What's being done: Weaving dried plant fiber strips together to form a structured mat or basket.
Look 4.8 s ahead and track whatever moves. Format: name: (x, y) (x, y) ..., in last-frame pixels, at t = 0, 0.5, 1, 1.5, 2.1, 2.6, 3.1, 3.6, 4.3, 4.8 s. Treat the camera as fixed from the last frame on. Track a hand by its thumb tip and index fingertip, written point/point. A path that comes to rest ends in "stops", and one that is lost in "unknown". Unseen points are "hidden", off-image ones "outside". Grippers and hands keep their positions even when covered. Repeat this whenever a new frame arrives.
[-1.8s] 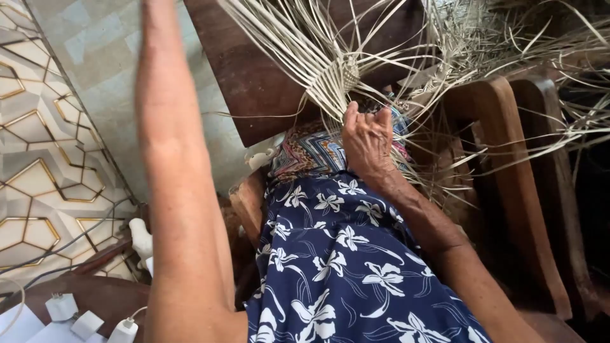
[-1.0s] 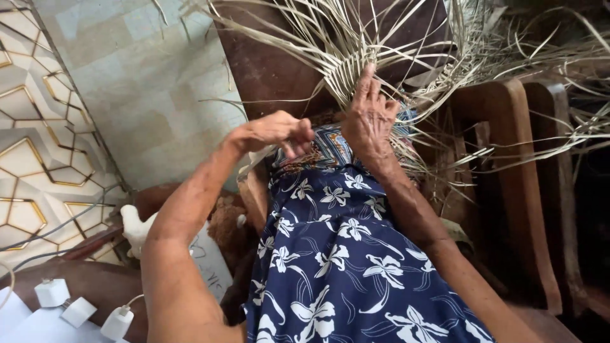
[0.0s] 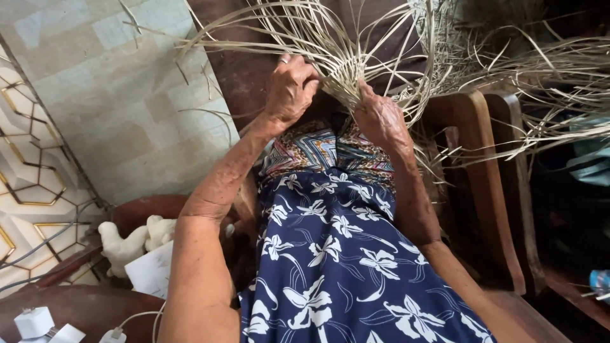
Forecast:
partly woven fiber piece with long loose ends: (347, 74) (338, 71) (345, 73) (326, 83) (326, 91) (341, 85) (336, 82) (336, 87) (336, 81) (343, 71)
left hand: (320, 84)/(318, 82) (309, 46)/(347, 69) outside outside outside outside (295, 109)/(288, 81) (346, 28)/outside outside outside
right hand: (358, 115)/(358, 88) (366, 107)/(358, 76) (366, 117)/(359, 80) (362, 118)/(354, 84) (368, 115)/(357, 86) (339, 118)/(378, 70) (329, 125)/(355, 81) (326, 130)/(348, 91) (424, 167)/(420, 154) outside

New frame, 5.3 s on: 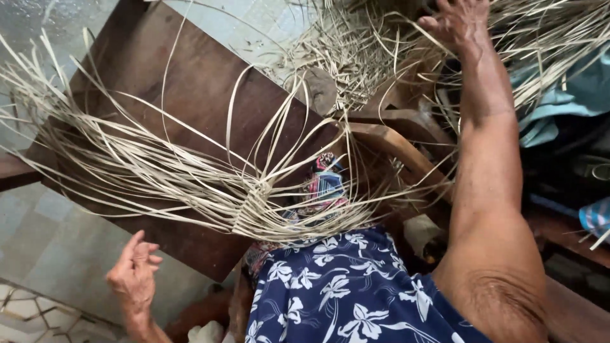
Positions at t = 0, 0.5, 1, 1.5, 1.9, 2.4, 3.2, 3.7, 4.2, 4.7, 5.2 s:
single dried fiber strip: hidden (458, 111) (449, 152) (436, 205) (459, 297) (353, 198) (339, 250) (277, 296) (292, 301) (290, 300) (296, 295)
left hand: (142, 245)/(141, 232) (181, 233)/(180, 219) (218, 248)/(212, 233) (230, 278)/(226, 266) (248, 291)/(247, 284) (284, 290)/(286, 292) (305, 309)/(312, 308) (237, 311)/(241, 310) (286, 315)/(279, 307) (285, 309)/(291, 301) (292, 304)/(294, 301)

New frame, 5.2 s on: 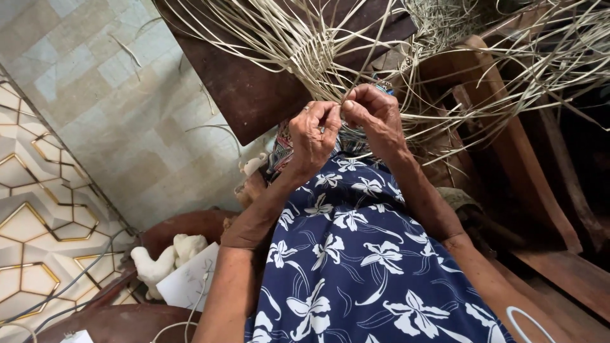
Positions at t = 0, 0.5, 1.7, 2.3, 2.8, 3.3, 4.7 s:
single dried fiber strip: (343, 101) (351, 98) (367, 96) (366, 96) (366, 93) (374, 92) (344, 102)
left hand: (337, 107)/(338, 108) (344, 108)/(346, 113) (351, 135)/(355, 142) (351, 147)/(347, 157) (348, 152)/(345, 161) (344, 153)/(344, 159) (344, 97)/(343, 103)
right hand: (343, 103)/(343, 106) (348, 104)/(349, 109) (373, 65)/(374, 70) (381, 45)/(383, 45) (386, 27)/(385, 29) (383, 23)/(380, 33) (341, 109)/(339, 121)

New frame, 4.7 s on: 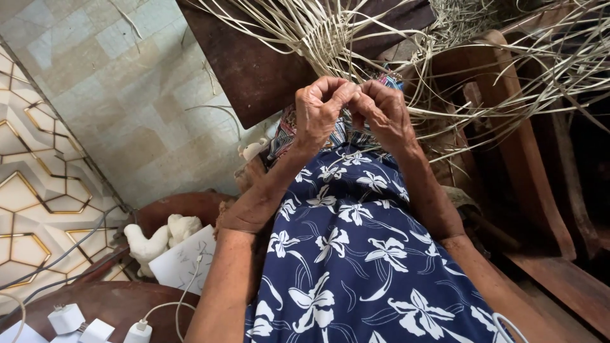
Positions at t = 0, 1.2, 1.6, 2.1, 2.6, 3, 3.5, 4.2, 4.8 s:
single dried fiber strip: (356, 88) (355, 100) (356, 99) (356, 99) (358, 99) (363, 101) (361, 100) (370, 104) (379, 102)
left hand: (357, 83)/(356, 89) (355, 103)/(354, 106) (354, 102)/(349, 107) (356, 104)/(350, 109) (358, 106)/(352, 110) (362, 109)/(356, 115) (361, 106)/(357, 111) (361, 114)/(357, 118) (365, 120)/(361, 126)
right hand: (353, 95)/(349, 108) (355, 99)/(358, 103) (358, 96)/(358, 100) (358, 99)/(358, 101) (360, 99)/(360, 102) (366, 93)/(367, 95) (364, 98)/(367, 102) (375, 89)/(377, 94) (405, 54)/(405, 59)

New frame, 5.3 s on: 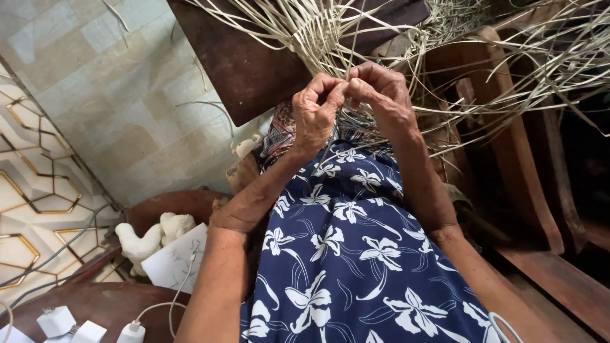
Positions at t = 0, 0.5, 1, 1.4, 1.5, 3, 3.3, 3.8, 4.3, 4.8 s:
single dried fiber strip: (346, 81) (353, 82) (349, 88) (345, 90) (345, 90) (341, 90) (331, 101) (336, 123) (340, 111) (328, 113)
left hand: (346, 85)/(346, 92) (349, 86)/(350, 77) (351, 87)/(353, 85) (343, 86)/(346, 88) (342, 86)/(345, 87) (343, 82)/(346, 78) (328, 69)/(331, 72) (347, 86)/(349, 90) (349, 108)/(347, 116) (324, 115)/(317, 122)
right hand: (351, 86)/(347, 83) (353, 89)/(357, 96) (347, 96)/(351, 103) (343, 97)/(347, 100) (342, 97)/(346, 100) (342, 101)/(348, 109) (334, 109)/(340, 115) (362, 82)/(356, 79) (382, 89)/(384, 97) (359, 104)/(358, 110)

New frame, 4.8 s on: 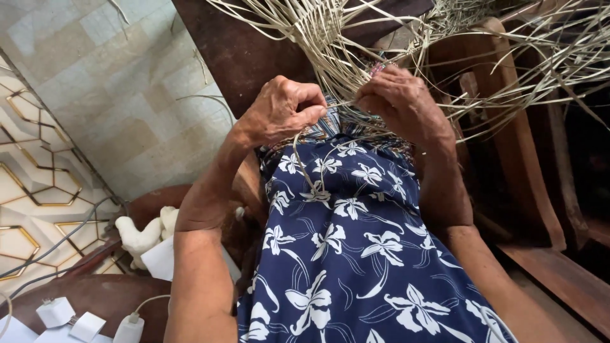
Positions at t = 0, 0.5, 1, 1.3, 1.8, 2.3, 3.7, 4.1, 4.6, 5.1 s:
single dried fiber strip: (329, 107) (308, 92) (267, 43) (264, 38) (267, 40) (265, 43) (298, 96) (301, 105) (300, 88) (273, 107)
left hand: (325, 109)/(318, 116) (249, 42)/(240, 26) (335, 92)/(335, 94) (338, 98)/(337, 95) (329, 101)/(330, 99) (321, 104)/(325, 106) (317, 115)/(320, 116) (308, 110)/(311, 112) (326, 109)/(328, 108) (336, 118)/(335, 116)
right hand: (360, 98)/(359, 104) (364, 87)/(359, 100) (338, 104)/(333, 113) (338, 102)/(333, 110) (331, 106)/(328, 112) (327, 115)/(325, 122) (363, 170)/(359, 174) (369, 178)/(363, 181) (339, 130)/(338, 118) (359, 118)/(359, 119)

